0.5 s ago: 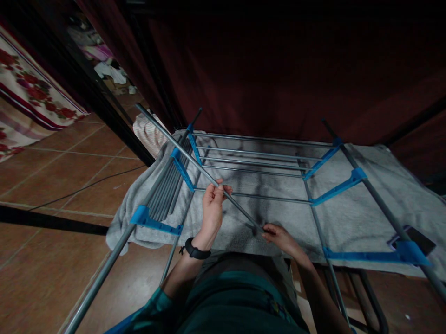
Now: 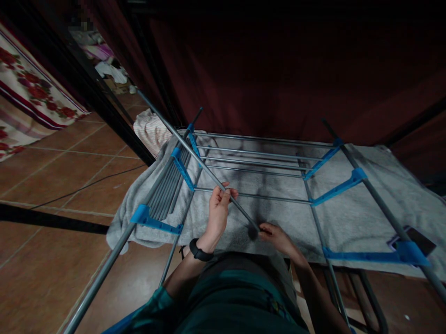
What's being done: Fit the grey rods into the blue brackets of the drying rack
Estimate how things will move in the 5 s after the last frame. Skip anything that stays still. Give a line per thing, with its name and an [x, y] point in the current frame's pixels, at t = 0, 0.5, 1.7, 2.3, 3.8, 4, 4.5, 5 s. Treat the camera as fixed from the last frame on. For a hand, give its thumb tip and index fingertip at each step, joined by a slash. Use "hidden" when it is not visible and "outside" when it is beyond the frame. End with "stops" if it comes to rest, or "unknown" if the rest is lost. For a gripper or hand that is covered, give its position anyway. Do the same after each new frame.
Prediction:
grey metal rod: [199, 161] [199, 155] [210, 131] [270, 141] [263, 211] [266, 212] stops
left hand: [230, 189]/[228, 186] [233, 192]/[231, 188] [241, 201]/[240, 196] [242, 203]/[244, 200] [229, 216]/[233, 213] [226, 215]/[231, 213] stops
right hand: [257, 234]/[259, 235] [253, 236]/[254, 237] [247, 232]/[245, 229] [262, 218]/[259, 216] [291, 212]/[293, 215] [293, 214]/[295, 216] stops

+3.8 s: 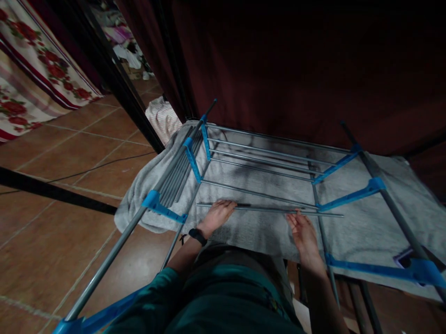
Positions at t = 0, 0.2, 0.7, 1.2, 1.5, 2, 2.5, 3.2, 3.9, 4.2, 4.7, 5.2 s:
grey metal rod: [268, 210] [271, 212] [271, 213] [272, 213] [273, 213] [273, 213] [270, 211] [266, 208] [254, 204] stops
left hand: [234, 211]/[237, 209] [230, 209]/[235, 208] [229, 208]/[234, 208] [230, 207]/[234, 206] [230, 207]/[234, 206] [230, 208]/[234, 206] [225, 205]/[231, 201] [215, 201]/[220, 196] stops
right hand: [297, 214]/[299, 218] [298, 216]/[300, 219] [298, 218]/[299, 219] [299, 218]/[299, 219] [299, 218]/[300, 221] [299, 218]/[299, 220] [301, 218]/[301, 219] [301, 218]/[302, 219] [305, 216]/[303, 216] [306, 215]/[305, 215] [311, 215]/[309, 214] [318, 216]/[315, 216]

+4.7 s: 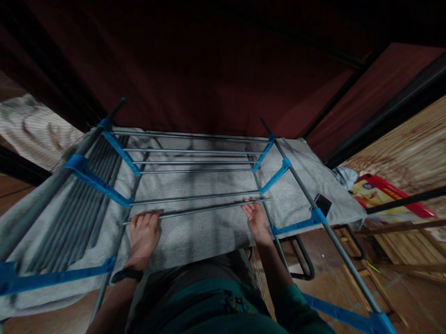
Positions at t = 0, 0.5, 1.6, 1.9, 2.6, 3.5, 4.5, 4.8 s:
grey metal rod: [201, 210] [200, 209] [203, 210] [204, 211] [211, 211] [214, 212] [212, 210] [199, 208]
left hand: [156, 225]/[163, 213] [155, 224]/[161, 213] [163, 220]/[164, 215] [162, 221]/[165, 215] [162, 224]/[170, 216] [165, 225]/[173, 217] [161, 226]/[170, 216] [153, 226]/[164, 216]

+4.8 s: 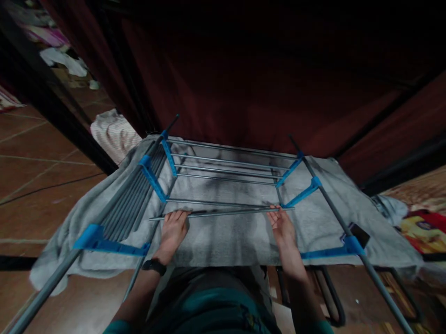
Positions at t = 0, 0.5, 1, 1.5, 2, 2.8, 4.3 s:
grey metal rod: [223, 212] [226, 206] [229, 207] [241, 204] [253, 194] [283, 171] [213, 189]
left hand: [182, 222]/[191, 215] [189, 216]/[193, 211] [200, 218]/[197, 216] [213, 219]/[210, 218] [223, 221]/[220, 223] [226, 225]/[228, 226] [228, 202]/[227, 196]
right hand: [279, 208]/[278, 209] [284, 196]/[281, 195] [280, 191]/[278, 190] [264, 195]/[261, 193] [243, 205]/[239, 201] [248, 201]/[245, 196] [258, 223]/[253, 217]

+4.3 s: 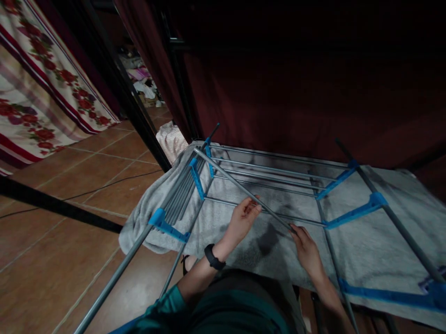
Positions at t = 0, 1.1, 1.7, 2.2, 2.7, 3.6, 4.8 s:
grey metal rod: [247, 192] [249, 212] [243, 212] [246, 213] [248, 215] [256, 217] [261, 227]
left hand: [263, 207]/[261, 200] [253, 207]/[250, 212] [243, 204]/[238, 212] [243, 207]/[239, 211] [242, 212]/[241, 213] [258, 226]/[257, 233] [239, 224]/[241, 225]
right hand: [293, 235]/[287, 227] [298, 236]/[295, 231] [313, 234]/[317, 228] [320, 229]/[321, 232] [320, 228]/[319, 230] [318, 232]/[319, 233] [316, 238]/[316, 236]

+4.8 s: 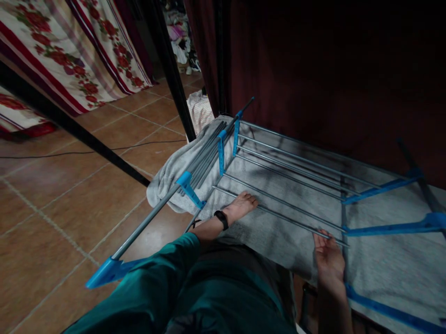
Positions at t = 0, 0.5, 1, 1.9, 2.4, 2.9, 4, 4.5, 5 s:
grey metal rod: [273, 213] [273, 213] [274, 213] [269, 199] [269, 199] [271, 200] [281, 215] [277, 213] [278, 213]
left hand: [252, 205]/[253, 207] [250, 205]/[252, 205] [247, 205]/[254, 203] [249, 198]/[250, 196] [251, 199]/[249, 195] [251, 198]/[248, 194] [251, 205]/[258, 205] [252, 203]/[256, 203] [249, 202]/[255, 200]
right hand: [329, 239]/[330, 237] [328, 239]/[330, 238] [328, 237]/[328, 236] [358, 223]/[355, 223] [351, 222]/[347, 226] [358, 223]/[354, 226] unknown

